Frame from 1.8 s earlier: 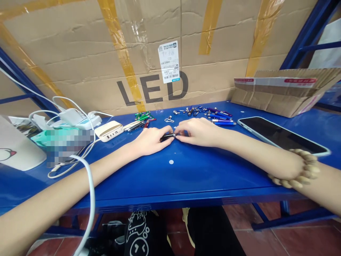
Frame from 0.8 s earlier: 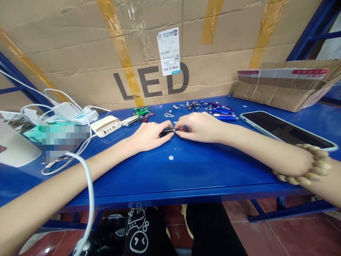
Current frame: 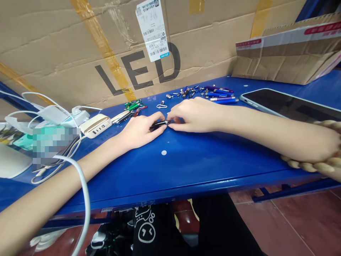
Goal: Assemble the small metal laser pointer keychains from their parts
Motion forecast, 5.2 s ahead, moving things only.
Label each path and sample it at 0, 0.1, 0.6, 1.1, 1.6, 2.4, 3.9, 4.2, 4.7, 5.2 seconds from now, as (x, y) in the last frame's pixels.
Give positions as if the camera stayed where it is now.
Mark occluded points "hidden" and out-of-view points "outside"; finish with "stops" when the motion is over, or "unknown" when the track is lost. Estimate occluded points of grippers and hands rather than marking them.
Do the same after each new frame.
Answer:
small silver end cap with clasp: (166, 122) (166, 122) (167, 122) (167, 122) (167, 122) (168, 122) hidden (166, 127) (163, 128) (162, 131)

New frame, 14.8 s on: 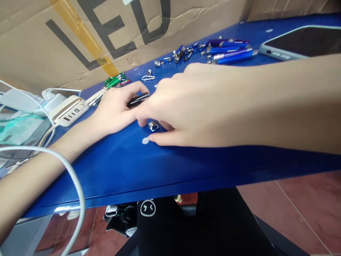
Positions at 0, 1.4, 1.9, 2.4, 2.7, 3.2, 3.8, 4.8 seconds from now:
small silver end cap with clasp: hidden (154, 113) (155, 109) (156, 104) (156, 104) (149, 104) (147, 110) (150, 116)

